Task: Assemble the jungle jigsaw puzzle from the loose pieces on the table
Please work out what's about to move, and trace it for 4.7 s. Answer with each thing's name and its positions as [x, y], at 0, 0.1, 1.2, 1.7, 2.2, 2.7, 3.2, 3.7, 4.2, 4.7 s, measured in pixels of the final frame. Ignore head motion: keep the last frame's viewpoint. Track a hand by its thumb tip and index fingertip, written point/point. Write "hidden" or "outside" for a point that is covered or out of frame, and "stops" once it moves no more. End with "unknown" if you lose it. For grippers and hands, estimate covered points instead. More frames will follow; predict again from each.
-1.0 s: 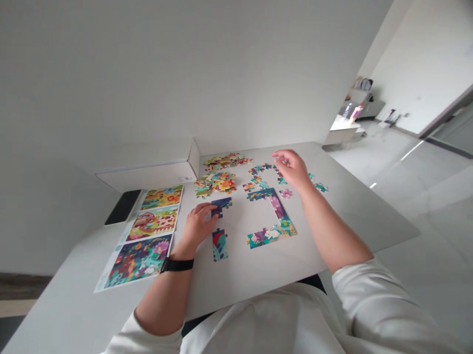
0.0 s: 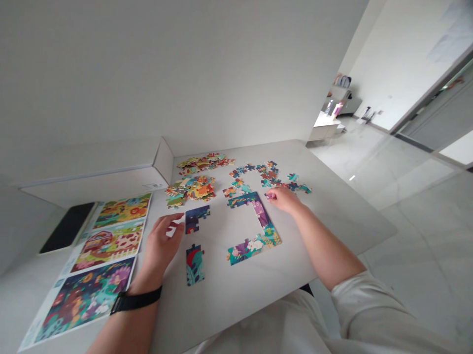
teal, brown and orange edge piece: hidden hidden hidden hidden hidden hidden [237, 185] [237, 185] [240, 181] [226, 193]
left hand: [182, 224]/[183, 216] [182, 224]/[183, 216] [185, 225]/[187, 217] [202, 217]/[204, 209] [222, 194]/[223, 189] [228, 189]/[225, 186] [219, 188]/[223, 184] [226, 187]/[225, 183] [236, 186]/[233, 180] [222, 196]/[218, 193]
right hand: [269, 200]/[266, 197] [270, 199]/[267, 196] [268, 187]/[268, 179] [275, 185]/[277, 180] [268, 186]/[265, 185] [263, 188]/[259, 186] [253, 196]/[248, 190] [256, 192]/[254, 186] [258, 190]/[256, 184] [260, 193]/[255, 185]

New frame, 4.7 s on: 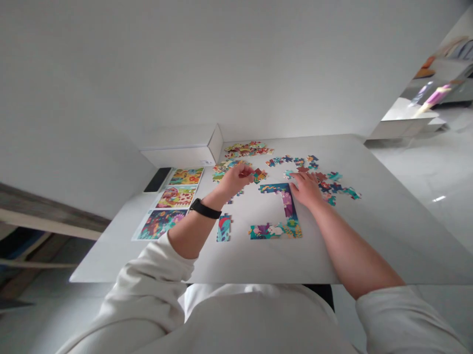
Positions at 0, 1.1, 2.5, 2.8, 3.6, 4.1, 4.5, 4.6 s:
teal, brown and orange edge piece: [258, 176] [241, 221] [245, 234] stops
left hand: [254, 179]/[251, 176] [241, 229]/[237, 212] [235, 228]/[239, 221] [221, 234]/[223, 224] [222, 235]/[225, 225] [233, 201]/[234, 200] [232, 198]/[235, 198] [233, 198]/[236, 196]
right hand: [291, 184]/[288, 176] [250, 226]/[245, 219] [255, 224]/[251, 224] [252, 236]/[246, 234] [251, 233]/[246, 230] [278, 199]/[271, 193] [295, 189]/[289, 186] [294, 189]/[289, 187]

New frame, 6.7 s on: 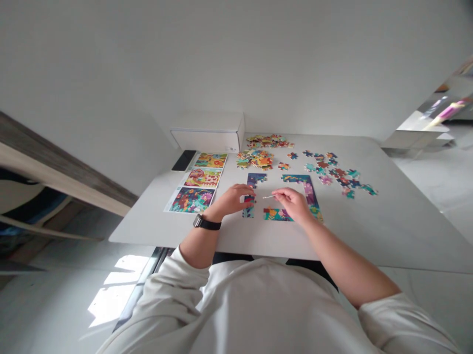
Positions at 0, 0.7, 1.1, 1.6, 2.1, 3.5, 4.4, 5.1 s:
teal leaf-patterned edge piece: [268, 197] [256, 211] stops
left hand: [253, 204]/[256, 197] [251, 208]/[255, 203] [250, 208]/[255, 204] [254, 211]/[256, 203] [254, 211]/[255, 204] [249, 183]/[254, 180] stops
right hand: [274, 194]/[272, 195] [260, 214]/[255, 215] [261, 218]/[256, 219] [270, 208]/[264, 209] [268, 215]/[264, 217] [299, 187]/[295, 184] [296, 187]/[292, 183] [349, 177]/[346, 174]

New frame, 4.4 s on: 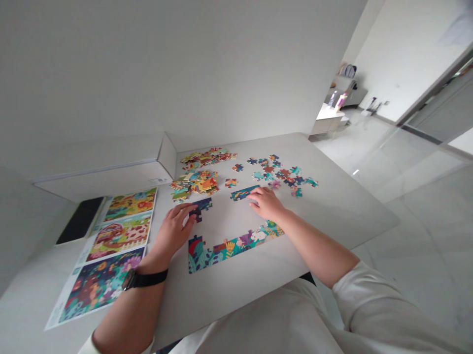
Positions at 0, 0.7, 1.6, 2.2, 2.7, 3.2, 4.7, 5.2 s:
navy and red edge piece: hidden hidden hidden [241, 188] [205, 215] [199, 215] [196, 227] [195, 228]
left hand: [194, 216]/[197, 208] [194, 217]/[198, 209] [187, 216]/[194, 206] [193, 215]/[194, 208] [201, 218]/[200, 220] [195, 216]/[193, 217] [194, 230]/[192, 227] [195, 230]/[198, 225]
right hand: [250, 204]/[246, 199] [294, 177]/[291, 174] unknown

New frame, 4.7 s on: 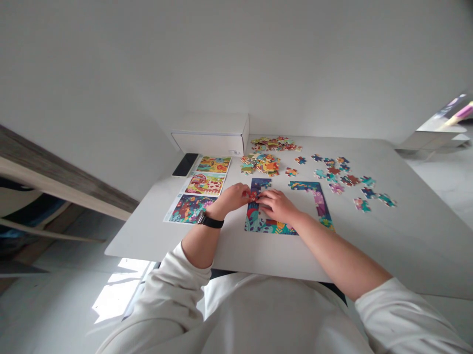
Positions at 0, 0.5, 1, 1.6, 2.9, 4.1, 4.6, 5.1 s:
left hand: [251, 199]/[250, 196] [253, 199]/[256, 196] [252, 199]/[254, 196] [248, 192]/[254, 190] [252, 193]/[255, 188] [258, 216]/[260, 189] [259, 193]/[260, 182] [258, 190]/[259, 188]
right hand: [261, 208]/[255, 204] [261, 207]/[254, 203] [261, 207]/[254, 204] [261, 207]/[254, 204] [261, 207]/[254, 203] [313, 198]/[309, 191] [311, 195]/[308, 188] [301, 199]/[295, 196]

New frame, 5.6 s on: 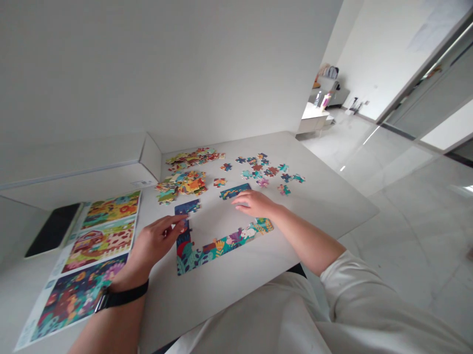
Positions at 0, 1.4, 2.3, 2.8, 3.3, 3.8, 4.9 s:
left hand: [183, 224]/[186, 219] [183, 224]/[186, 217] [184, 225]/[187, 218] [184, 225]/[188, 217] [175, 223]/[183, 224] [181, 222]/[182, 212] [188, 207]/[191, 202]
right hand: [236, 207]/[230, 207] [285, 194]/[283, 185] [271, 187]/[268, 182] [268, 187]/[263, 188] [249, 197]/[244, 198] [247, 199]/[241, 195] [246, 196]/[244, 199]

